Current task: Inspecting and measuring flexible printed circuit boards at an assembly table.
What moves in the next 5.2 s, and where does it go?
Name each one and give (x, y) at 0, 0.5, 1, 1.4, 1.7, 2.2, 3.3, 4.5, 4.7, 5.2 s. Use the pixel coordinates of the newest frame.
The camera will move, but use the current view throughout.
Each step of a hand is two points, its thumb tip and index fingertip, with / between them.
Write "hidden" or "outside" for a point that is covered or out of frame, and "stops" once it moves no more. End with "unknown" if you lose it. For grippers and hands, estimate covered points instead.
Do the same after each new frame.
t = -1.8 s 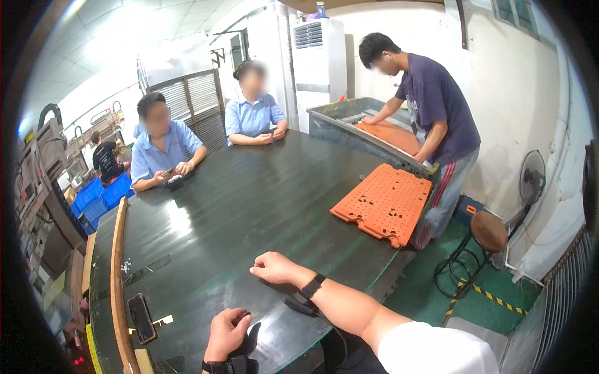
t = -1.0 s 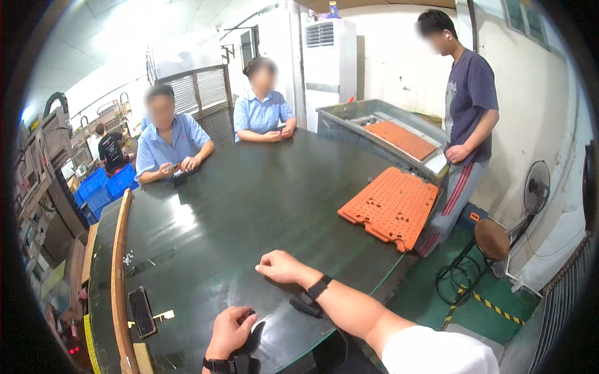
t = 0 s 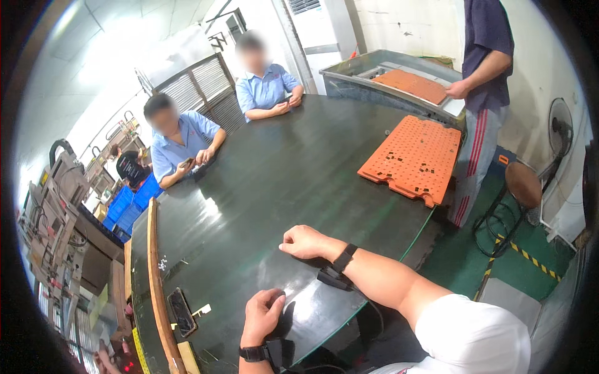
right hand: (281, 247)/(288, 247) (280, 248)/(287, 248) (280, 248)/(286, 248) (285, 246)/(292, 246) (285, 245)/(293, 246) (286, 245)/(294, 246) (282, 246)/(289, 246) (291, 241)/(300, 242) stops

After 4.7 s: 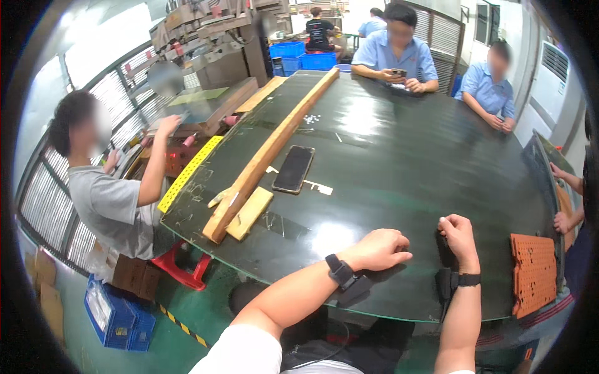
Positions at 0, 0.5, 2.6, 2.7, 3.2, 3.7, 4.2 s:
left hand: (409, 256)/(405, 248) (405, 255)/(402, 246) (394, 255)/(391, 249) (400, 257)/(396, 249) (413, 253)/(407, 249) (411, 255)/(405, 250) (408, 255)/(403, 250)
right hand: (441, 218)/(440, 228) (438, 218)/(437, 226) (428, 219)/(428, 227) (433, 220)/(433, 228) (448, 216)/(448, 226) (444, 219)/(443, 228) (443, 219)/(442, 228)

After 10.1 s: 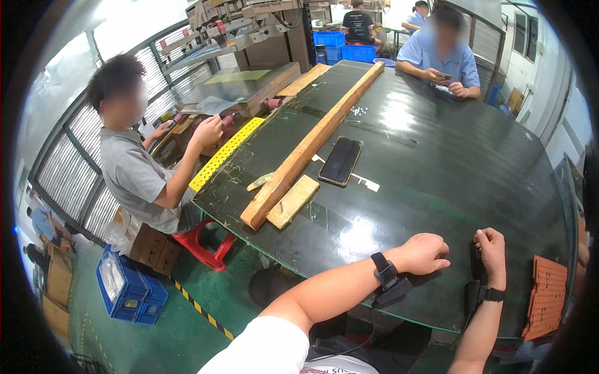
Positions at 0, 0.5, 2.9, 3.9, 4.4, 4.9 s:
transparent flexible printed circuit sheet: (214, 106) (214, 106) (214, 106) (214, 106) (214, 106) (250, 171)
right hand: (478, 230)/(476, 240) (478, 230)/(476, 241) (481, 230)/(479, 238) (485, 228)/(482, 236) (388, 197)/(384, 202) (290, 178)/(292, 185)

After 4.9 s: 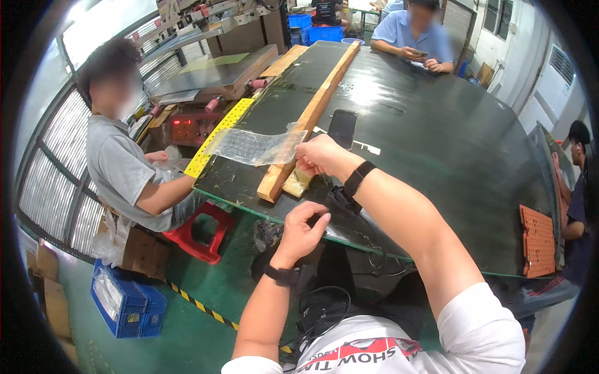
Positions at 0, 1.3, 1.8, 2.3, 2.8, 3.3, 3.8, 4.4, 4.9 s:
transparent flexible printed circuit sheet: (255, 147) (337, 199) stops
left hand: (326, 216)/(324, 213) (245, 209)/(257, 211) (246, 205)/(255, 208) (245, 192)/(255, 195) (251, 197)/(255, 198) stops
right hand: (296, 149)/(298, 157) (415, 201)/(419, 208) stops

